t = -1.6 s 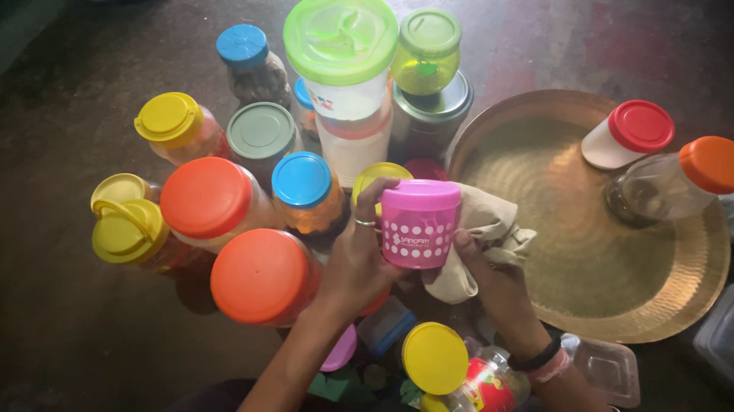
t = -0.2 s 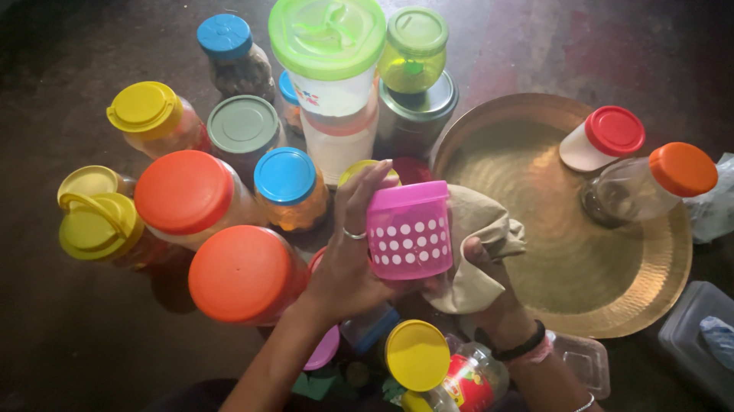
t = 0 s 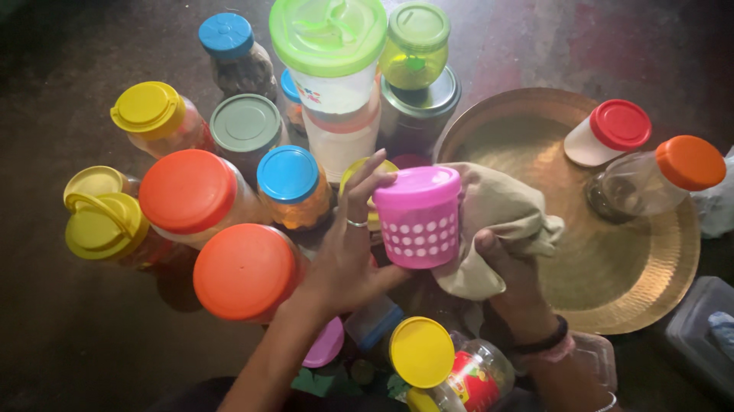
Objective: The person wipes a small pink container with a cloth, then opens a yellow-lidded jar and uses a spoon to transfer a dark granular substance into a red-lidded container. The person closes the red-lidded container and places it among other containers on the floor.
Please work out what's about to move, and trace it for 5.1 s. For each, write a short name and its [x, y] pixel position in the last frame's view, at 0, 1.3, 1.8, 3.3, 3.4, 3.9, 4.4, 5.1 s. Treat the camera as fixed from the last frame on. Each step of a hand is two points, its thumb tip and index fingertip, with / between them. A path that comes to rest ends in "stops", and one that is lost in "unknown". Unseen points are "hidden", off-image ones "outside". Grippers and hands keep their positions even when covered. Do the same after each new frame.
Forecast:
small pink container with white dots: [419, 217] [374, 234] [322, 201] [372, 230] [369, 230] [358, 238] [367, 227] [370, 225]
beige cloth: [495, 223] [452, 229] [400, 282] [379, 307] [388, 294] [394, 272] [367, 315] [383, 304]
left hand: [415, 265]/[384, 172] [339, 197]/[390, 180] [271, 187]/[308, 160] [338, 224]/[375, 215] [347, 228]/[380, 216] [334, 214]/[364, 204] [332, 204]/[362, 201] [360, 222]/[373, 209]
right hand: [477, 233]/[476, 186] [432, 234]/[428, 211] [377, 303]/[387, 241] [371, 325]/[360, 274] [385, 300]/[374, 253] [393, 288]/[389, 236] [374, 318]/[361, 275] [380, 320]/[370, 262]

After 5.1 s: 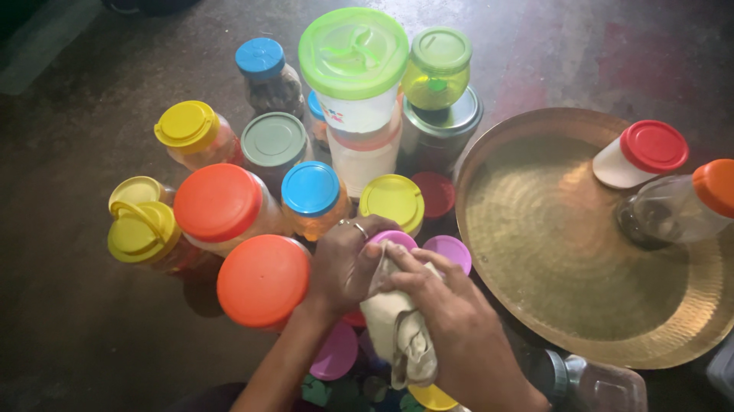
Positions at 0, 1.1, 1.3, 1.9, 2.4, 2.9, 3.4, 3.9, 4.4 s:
small pink container with white dots: [391, 246] hidden hidden [631, 251] [584, 275] [565, 279] [572, 275] [599, 272] [615, 268]
beige cloth: [400, 324] [416, 329] [420, 352] [676, 251] [602, 263] [590, 264] [613, 245] [570, 296] [562, 294]
left hand: [381, 244]/[395, 229] [374, 270]/[385, 216] [380, 278]/[394, 232] [374, 277]/[373, 260] [376, 254]/[375, 229] [383, 257]/[386, 242] [383, 256]/[385, 243] [380, 248]/[382, 232] [385, 255]/[384, 224]
right hand: [398, 339]/[389, 282] [387, 357]/[387, 262] [397, 361]/[391, 282] [630, 269]/[690, 215] [581, 279]/[607, 230] [563, 276]/[591, 239] [591, 244]/[611, 234] [553, 309]/[560, 277] [548, 305]/[581, 261]

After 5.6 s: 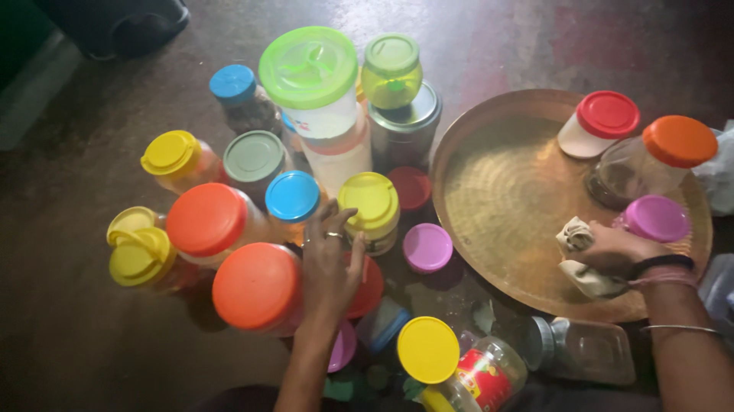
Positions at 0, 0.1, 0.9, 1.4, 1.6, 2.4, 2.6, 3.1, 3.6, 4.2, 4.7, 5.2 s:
beige cloth: [583, 252] [576, 247] [526, 223] [537, 219] [534, 222] [520, 243] [511, 255] [523, 260] stops
clear jar with yellow mango label: [427, 358] [427, 358] [427, 357] [454, 300] [424, 274] [340, 247] [306, 256] [281, 251] [296, 236] [279, 234] [285, 239] [413, 294]
plain yellow screw lid: [428, 349] [428, 349] [430, 347] [415, 269] [385, 239] [302, 215] [274, 218] [246, 213] [271, 199] [260, 199] [267, 202] [408, 278]
small red-lidded container: [365, 287] [365, 287] [365, 287] [365, 287] [365, 287] [365, 287] [365, 287] [365, 287] [337, 285] [353, 282] [398, 274] hidden
left hand: [360, 234]/[352, 208] [359, 233]/[351, 207] [426, 401]/[446, 313] [419, 290]/[411, 234] [386, 250]/[383, 212] [318, 230]/[289, 196] [301, 247]/[248, 189] [282, 226]/[233, 178] [309, 219]/[249, 169] [309, 215]/[239, 165] [320, 222]/[256, 164] [429, 314]/[397, 222]
right hand: [563, 258]/[566, 248] [558, 257]/[560, 244] [522, 244]/[511, 192] [527, 237]/[522, 188] [523, 241]/[520, 192] [504, 262]/[523, 213] [503, 281]/[514, 227] [374, 324]/[349, 307] [380, 302]/[370, 273] [370, 315]/[348, 266] [416, 314]/[404, 273] [409, 320]/[432, 246]

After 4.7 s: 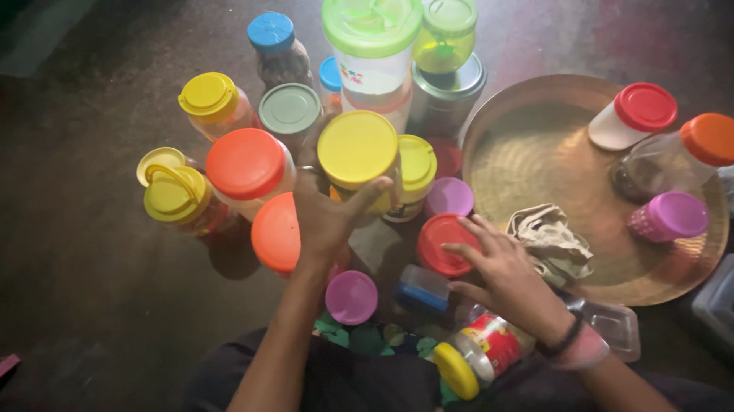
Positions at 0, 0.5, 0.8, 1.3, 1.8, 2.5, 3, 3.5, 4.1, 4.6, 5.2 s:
clear jar with yellow mango label: [365, 189] [473, 259] [470, 251] [472, 247] [474, 255] [470, 253] [473, 249] [471, 243] [465, 220] [473, 227] [484, 226]
plain yellow screw lid: [358, 148] [496, 242] [501, 230] [549, 225] [554, 239] [555, 236] [560, 230] [553, 213] [655, 191] [583, 188] [535, 236]
small red-lidded container: [448, 245] hidden hidden hidden hidden hidden hidden hidden [480, 264] stops
left hand: [390, 180]/[331, 115] [476, 286]/[456, 193] [472, 277]/[460, 204] [483, 280]/[465, 202] [475, 277]/[465, 204] [478, 288]/[469, 209] [478, 282]/[473, 208] [478, 270]/[460, 199] [485, 259]/[454, 185] [487, 256]/[462, 181] [483, 254]/[464, 183]
right hand: [454, 287]/[448, 246] [468, 284]/[498, 217] [453, 265]/[486, 211] [482, 259]/[502, 192] [466, 269]/[478, 205] [478, 277]/[481, 220] [490, 278]/[485, 208] [469, 263]/[507, 183] [542, 238]/[591, 191] [535, 223]/[563, 173] [510, 248]/[519, 224]

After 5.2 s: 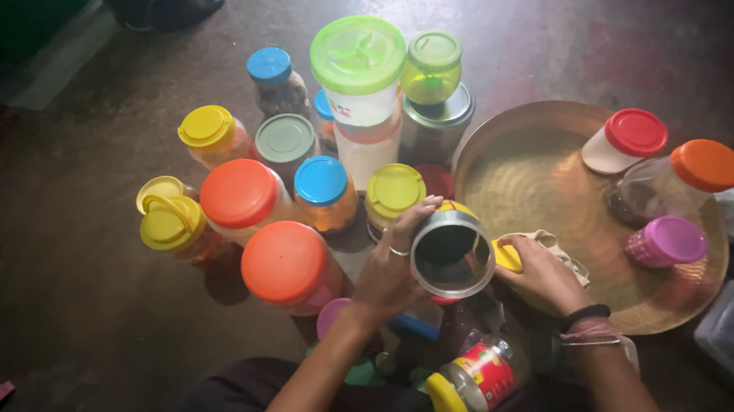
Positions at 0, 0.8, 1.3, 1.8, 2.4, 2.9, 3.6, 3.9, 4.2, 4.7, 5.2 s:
clear jar with yellow mango label: [451, 248] [436, 242] [423, 232] [419, 226] [424, 224] [424, 227] [426, 222] [411, 237] [404, 245] [411, 245] [412, 244]
plain yellow screw lid: [507, 256] [497, 251] [489, 245] [466, 266] [473, 262] [473, 262] [473, 262] [473, 262] [473, 262] [459, 265] [456, 265]
left hand: [454, 276]/[427, 207] [446, 269]/[414, 198] [417, 271]/[427, 197] [416, 250]/[447, 210] [421, 251]/[454, 220] [421, 252]/[452, 220] [416, 235]/[380, 173] [351, 224]/[371, 212] [363, 229]/[381, 218] [384, 233]/[376, 218] [383, 234]/[372, 215]
right hand: [494, 266]/[503, 240] [496, 263]/[506, 241] [502, 233]/[491, 220] [483, 252]/[466, 241] [488, 234]/[481, 221] [485, 228]/[474, 211] [437, 270]/[465, 204] [434, 283]/[454, 210] [443, 308]/[463, 202] [470, 300]/[461, 228] [466, 296]/[456, 234]

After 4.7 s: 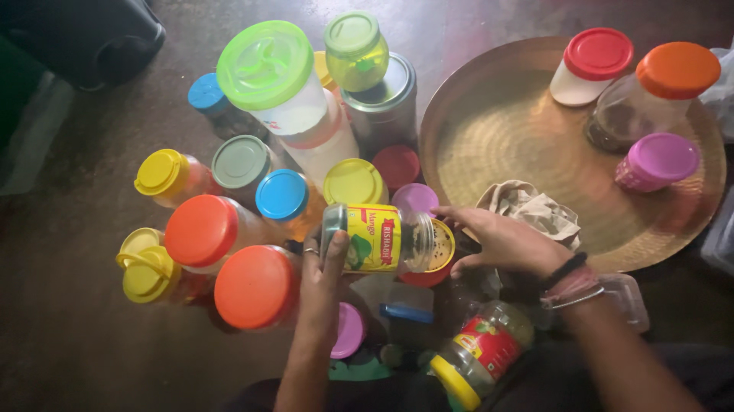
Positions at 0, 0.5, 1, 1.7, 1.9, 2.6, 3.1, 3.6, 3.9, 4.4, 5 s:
left hand: [337, 235]/[338, 218] [338, 236]/[334, 216] [341, 235]/[336, 214] [321, 226]/[328, 204] [324, 225]/[326, 200] [336, 232]/[328, 201] [341, 234]/[329, 201] [336, 231]/[330, 202] [343, 232]/[332, 198] stops
right hand: [455, 277]/[430, 205] [452, 273]/[430, 212] [449, 269]/[429, 216] [440, 279]/[419, 213] stops

